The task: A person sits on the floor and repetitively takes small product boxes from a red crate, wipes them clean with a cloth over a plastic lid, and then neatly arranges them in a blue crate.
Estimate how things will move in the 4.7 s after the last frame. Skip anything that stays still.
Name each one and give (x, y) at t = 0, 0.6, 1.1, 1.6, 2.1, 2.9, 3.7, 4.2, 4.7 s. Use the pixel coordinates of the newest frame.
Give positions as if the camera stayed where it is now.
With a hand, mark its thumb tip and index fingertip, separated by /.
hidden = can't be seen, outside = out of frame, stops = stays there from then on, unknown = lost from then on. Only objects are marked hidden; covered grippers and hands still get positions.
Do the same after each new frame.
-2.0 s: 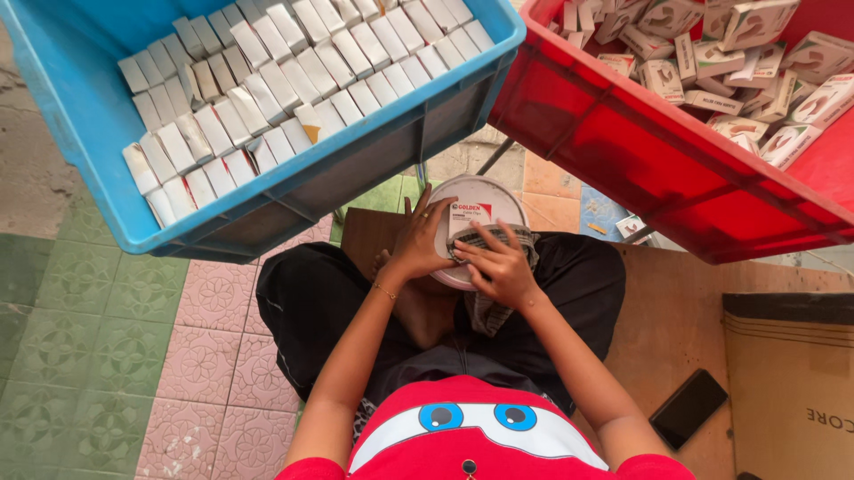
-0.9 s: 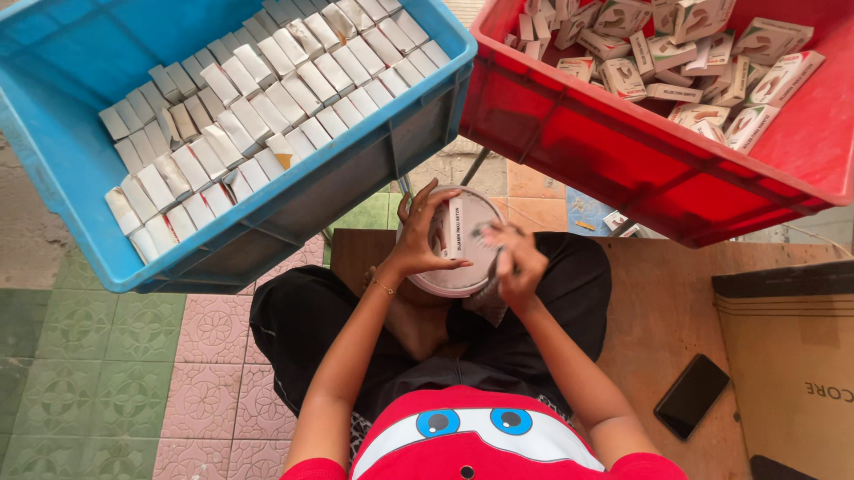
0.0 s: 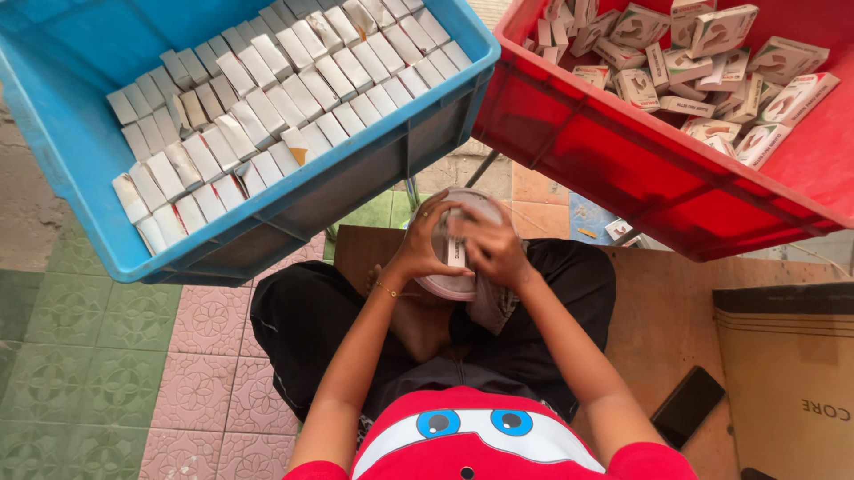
right hand: (469, 248)/(454, 239) (465, 264)/(450, 255) (459, 278)/(438, 269) (489, 264)/(466, 238) (472, 294)/(451, 273) (472, 248)/(468, 248) (454, 277)/(448, 278) (471, 253)/(463, 249) (478, 253)/(468, 247)

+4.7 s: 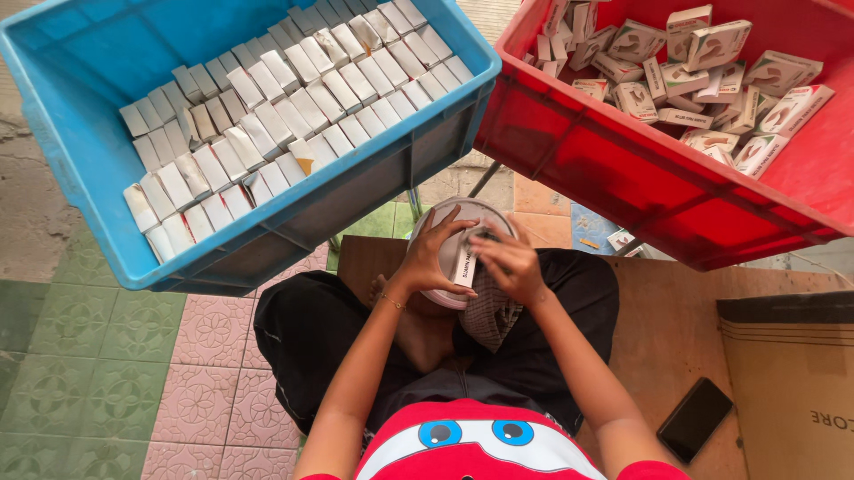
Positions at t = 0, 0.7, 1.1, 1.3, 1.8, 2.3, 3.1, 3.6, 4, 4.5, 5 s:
right hand: (481, 263)/(471, 257) (474, 263)/(465, 261) (463, 279)/(455, 278) (475, 263)/(465, 258) (458, 295)/(451, 297) (484, 259)/(477, 260) (476, 296)/(470, 298) (467, 301)/(461, 302) (470, 300)/(465, 302) (472, 292)/(467, 294) (478, 266)/(470, 266)

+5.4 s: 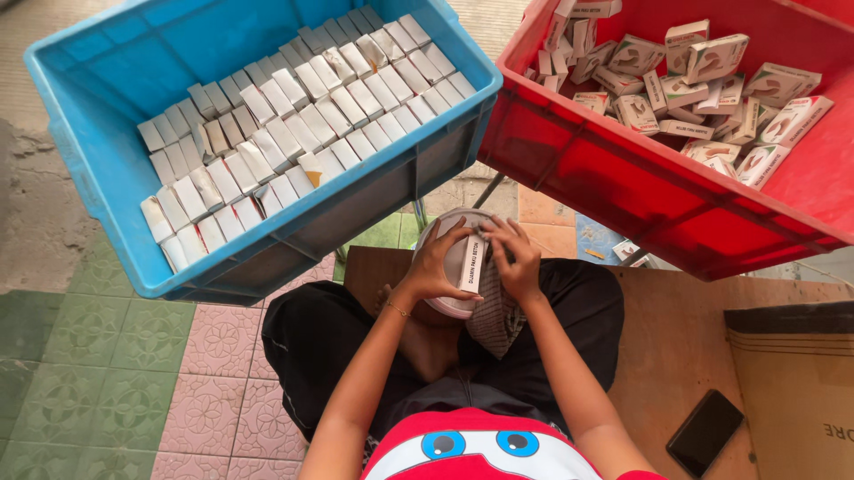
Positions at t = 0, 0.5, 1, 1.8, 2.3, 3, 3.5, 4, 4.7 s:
small white product box: (471, 264) (457, 258) (448, 248) (252, 100) (195, 66) (255, 103) (249, 112) (237, 112) hidden
gray checkered cloth: (498, 299) (501, 285) (517, 271) stops
left hand: (481, 311)/(477, 238) (473, 298)/(458, 236) (438, 270)/(415, 243) (272, 150)/(183, 118) (205, 66)/(136, 77) (182, 37)/(206, 88) (172, 45)/(205, 100) (223, 60)/(192, 65) (502, 65)/(447, 0)
right hand: (493, 244)/(483, 243) (507, 241)/(497, 231) (483, 269)/(475, 249) (273, 79)/(247, 63) (125, 64)/(159, 52) (204, 123)/(204, 100) (214, 140)/(204, 101) (191, 94)/(195, 76) (489, 65)/(499, 21)

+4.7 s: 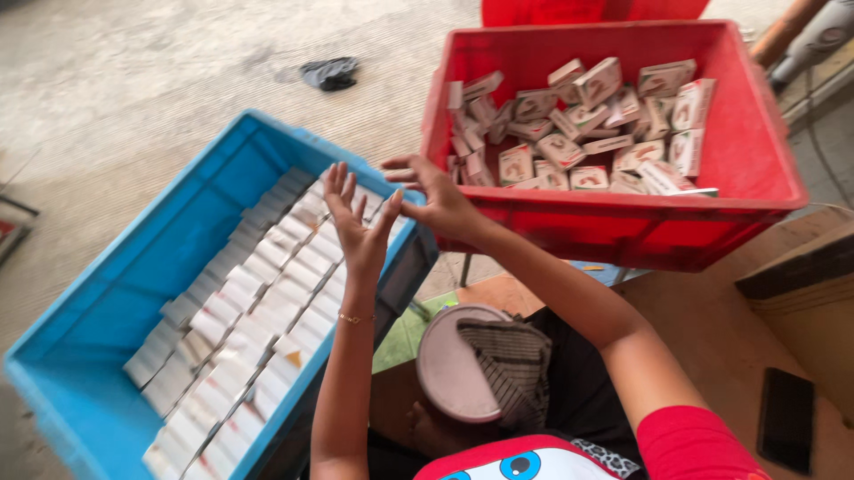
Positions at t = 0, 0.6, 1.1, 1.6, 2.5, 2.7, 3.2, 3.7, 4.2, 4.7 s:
gray checkered cloth: (512, 365) (512, 365) (512, 365) (512, 365) (512, 365) (512, 365) (512, 365) (497, 391) (506, 387) (505, 391)
small white product box: (455, 96) (455, 96) (457, 98) (465, 95) (488, 139) (470, 204) (448, 351) (453, 356) (468, 350) (471, 352)
left hand: (403, 204)/(334, 174) (488, 51)/(462, 94) (503, 45)/(465, 89) (479, 34)/(475, 75) (543, 212)/(477, 175) (523, 314)/(455, 268) (475, 439)/(431, 417) (470, 423)/(438, 400) (474, 408)/(443, 342) (478, 410)/(447, 346)
right hand: (392, 209)/(385, 171) (484, 107)/(484, 72) (474, 96)/(467, 64) (475, 82)/(486, 67) (528, 172)/(528, 158) (515, 252)/(510, 229) (478, 403)/(476, 383) (481, 362)/(478, 344) (472, 412)/(458, 410) (471, 403)/(455, 388)

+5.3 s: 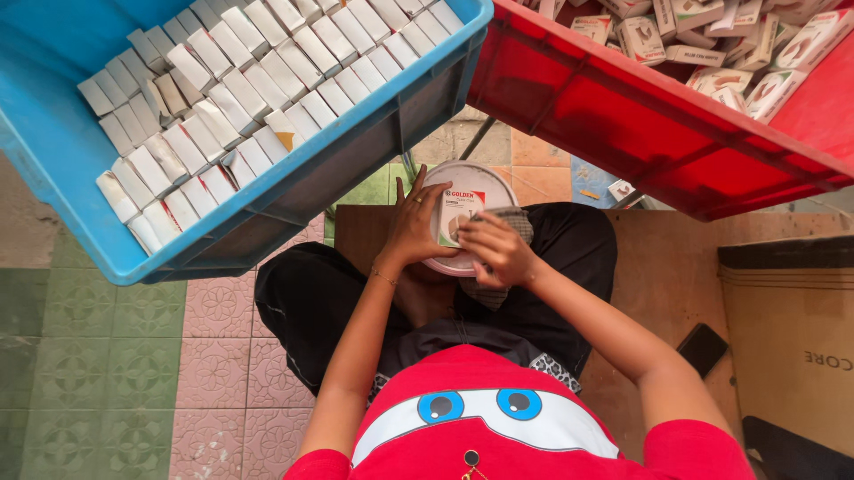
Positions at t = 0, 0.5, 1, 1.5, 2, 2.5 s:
right hand: (471, 274)/(457, 252) (470, 246)/(466, 230) (469, 233)/(462, 209) (451, 269)/(443, 238) (444, 284)/(440, 240) (473, 278)/(459, 254)

